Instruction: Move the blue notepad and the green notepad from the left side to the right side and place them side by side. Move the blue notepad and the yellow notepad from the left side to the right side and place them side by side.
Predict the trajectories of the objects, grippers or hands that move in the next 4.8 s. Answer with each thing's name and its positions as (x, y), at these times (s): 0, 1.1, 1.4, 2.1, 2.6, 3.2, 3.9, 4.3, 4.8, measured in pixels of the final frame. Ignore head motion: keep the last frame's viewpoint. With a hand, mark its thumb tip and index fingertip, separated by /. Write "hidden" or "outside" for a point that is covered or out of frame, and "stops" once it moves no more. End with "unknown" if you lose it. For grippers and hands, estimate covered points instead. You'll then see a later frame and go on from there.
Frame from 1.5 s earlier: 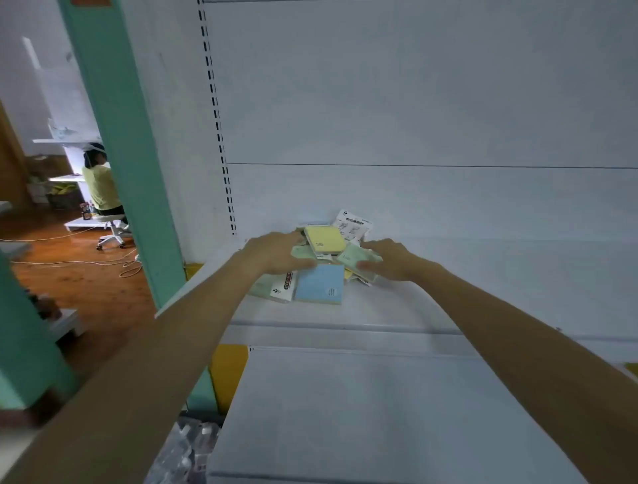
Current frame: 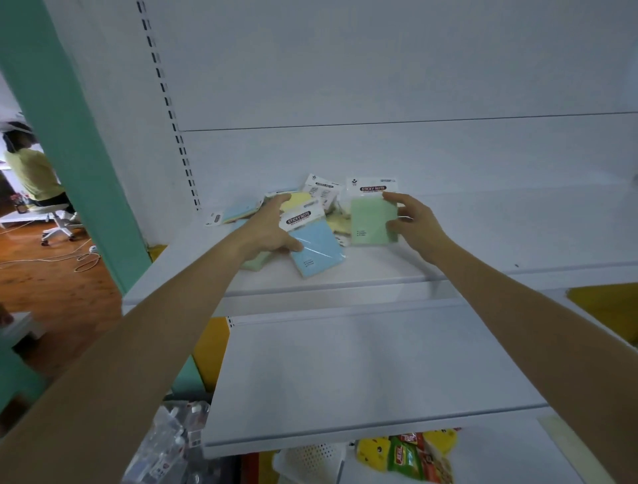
blue notepad: (315, 242) (600, 176) (608, 174) (595, 188) (609, 190) (597, 194) stops
green notepad: (372, 215) outside outside (622, 194) (623, 194) outside stops
yellow notepad: hidden hidden hidden hidden hidden hidden (339, 216) (339, 216) (354, 213)
left hand: (303, 249)/(291, 195) (582, 180)/(586, 160) (595, 177)/(595, 160) (594, 186)/(581, 177) (629, 196)/(596, 193) (609, 182)/(583, 169) (414, 212)/(392, 199) (318, 208)/(301, 198) (267, 200)/(256, 191)
right hand: (392, 226)/(383, 197) outside outside outside outside/(637, 190) (635, 179)/(624, 166) (465, 188)/(450, 171) (368, 204)/(356, 189) (359, 210)/(348, 199)

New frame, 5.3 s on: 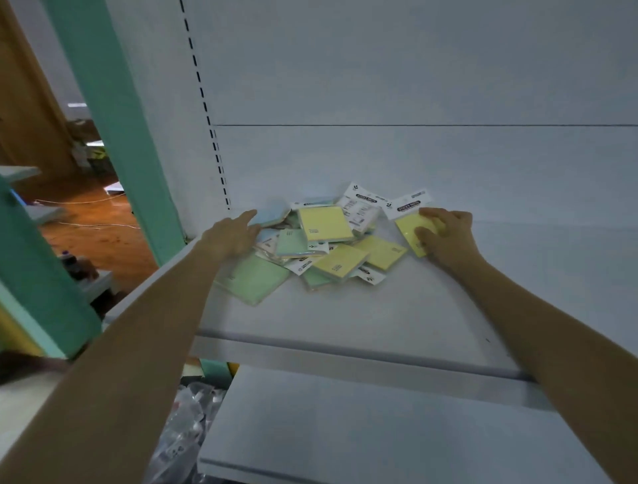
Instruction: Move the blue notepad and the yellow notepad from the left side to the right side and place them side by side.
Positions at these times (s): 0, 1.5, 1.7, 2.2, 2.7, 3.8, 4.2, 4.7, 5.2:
blue notepad: (269, 215) (250, 183) (292, 164) (480, 196) outside outside outside outside outside
yellow notepad: (417, 228) (422, 226) (431, 216) (591, 224) outside outside outside outside outside
left hand: (257, 225)/(252, 211) (239, 170)/(238, 143) (275, 166)/(256, 153) (481, 188)/(483, 167) outside outside outside outside outside
right hand: (420, 228)/(421, 208) (432, 230)/(422, 206) (444, 226)/(439, 202) (635, 249)/(627, 213) outside outside outside outside outside

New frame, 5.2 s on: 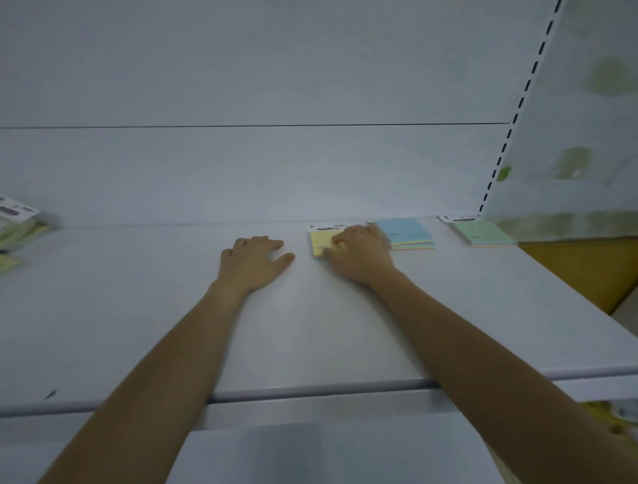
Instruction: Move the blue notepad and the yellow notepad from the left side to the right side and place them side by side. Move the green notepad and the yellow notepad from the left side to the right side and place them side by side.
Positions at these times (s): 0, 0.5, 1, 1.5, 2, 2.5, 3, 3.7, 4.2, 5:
green notepad: outside outside outside outside outside outside outside outside (123, 226) (303, 178)
yellow notepad: outside outside outside outside outside outside outside outside (187, 253) (369, 218)
left hand: (290, 253)/(280, 239) (290, 253)/(280, 238) (249, 229)/(243, 219) outside outside outside outside outside (77, 248)/(77, 209) (289, 190)/(282, 162)
right hand: (329, 247)/(334, 235) (341, 236)/(345, 224) (270, 216)/(271, 197) (32, 238)/(31, 216) outside outside outside outside (228, 274)/(207, 233) (403, 236)/(389, 205)

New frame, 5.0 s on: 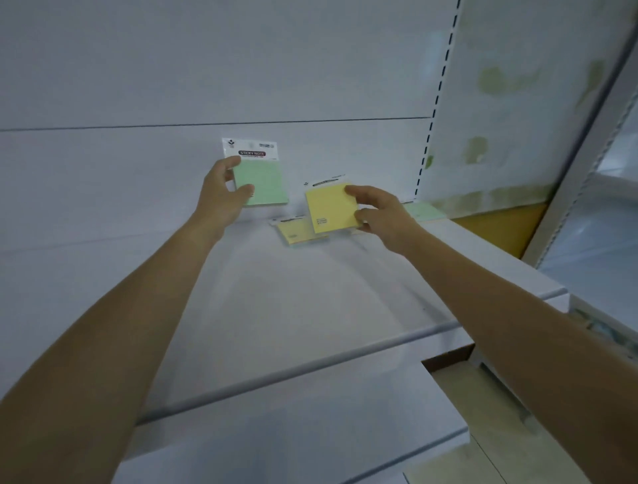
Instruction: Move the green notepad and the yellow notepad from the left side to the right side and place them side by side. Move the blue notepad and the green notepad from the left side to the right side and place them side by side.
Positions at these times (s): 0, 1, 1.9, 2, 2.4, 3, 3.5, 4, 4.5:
green notepad: (257, 176) (264, 183) (424, 202) (422, 205) (428, 206) (418, 208) stops
yellow notepad: (331, 206) (299, 226) stops
left hand: (249, 187)/(238, 160) (254, 194)/(241, 169) (425, 201)/(402, 189) (421, 206)/(398, 198) (422, 197)/(403, 196) (344, 219)/(329, 203) outside outside outside
right hand: (363, 219)/(346, 193) (327, 217)/(318, 198) (434, 239)/(443, 226) (435, 239)/(443, 227) (435, 239)/(443, 230) (390, 228)/(396, 203) (20, 328)/(72, 272) outside outside

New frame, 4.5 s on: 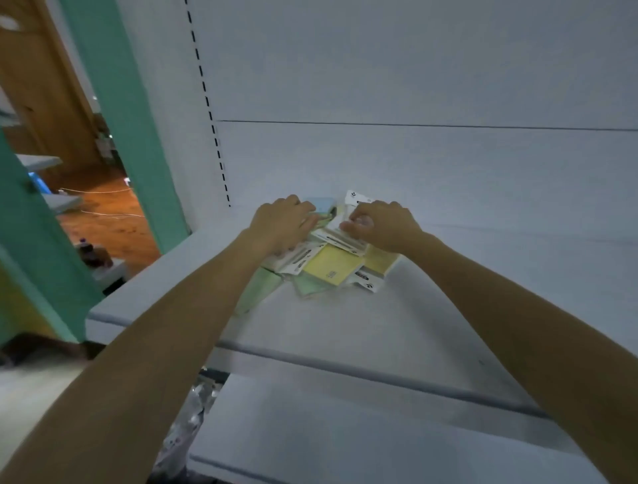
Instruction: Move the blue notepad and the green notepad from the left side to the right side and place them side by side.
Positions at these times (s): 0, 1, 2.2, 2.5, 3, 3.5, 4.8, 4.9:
blue notepad: (321, 205) (310, 216) (518, 240) outside outside outside outside outside
green notepad: (351, 212) (370, 226) outside outside outside outside outside outside
left hand: (315, 212)/(310, 203) (311, 213)/(301, 203) (507, 220)/(508, 203) outside outside outside outside outside
right hand: (341, 225)/(351, 223) (355, 243)/(370, 219) outside outside outside outside outside outside

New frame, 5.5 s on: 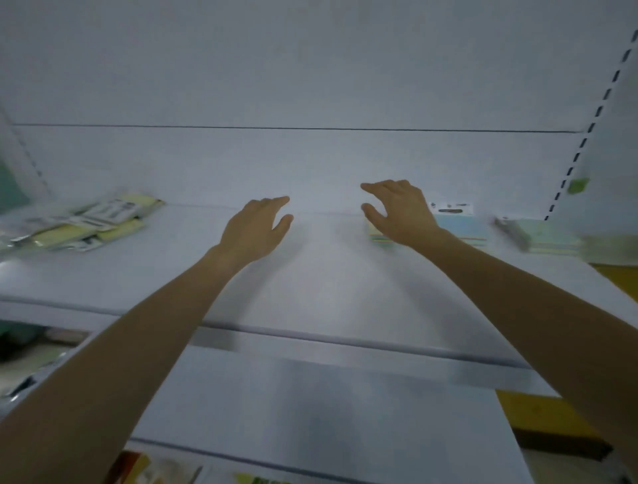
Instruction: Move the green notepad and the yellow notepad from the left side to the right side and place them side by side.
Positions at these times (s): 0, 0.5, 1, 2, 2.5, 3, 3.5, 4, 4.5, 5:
green notepad: (90, 203) (90, 203) (90, 203) (82, 189) (95, 174) (163, 184) (280, 214) (341, 182) (338, 185) (430, 185)
yellow notepad: (112, 211) (112, 211) (112, 211) (113, 187) (127, 177) (198, 194) (317, 247) (396, 210) (382, 221) (398, 226)
left hand: (289, 212)/(285, 192) (95, 222)/(97, 208) (34, 202)/(42, 193) (70, 192)/(68, 163) (81, 179)/(78, 149) (145, 190)/(145, 155) (259, 219)/(260, 179) (325, 185)/(323, 152) (325, 190)/(321, 161) (414, 188)/(416, 166)
right hand: (361, 204)/(364, 187) (155, 211)/(156, 192) (78, 216)/(99, 198) (117, 179)/(123, 164) (142, 189)/(139, 177) (200, 205)/(216, 196) (346, 263)/(347, 259) (425, 216)/(422, 200) (406, 220)/(403, 219) (489, 234)/(491, 224)

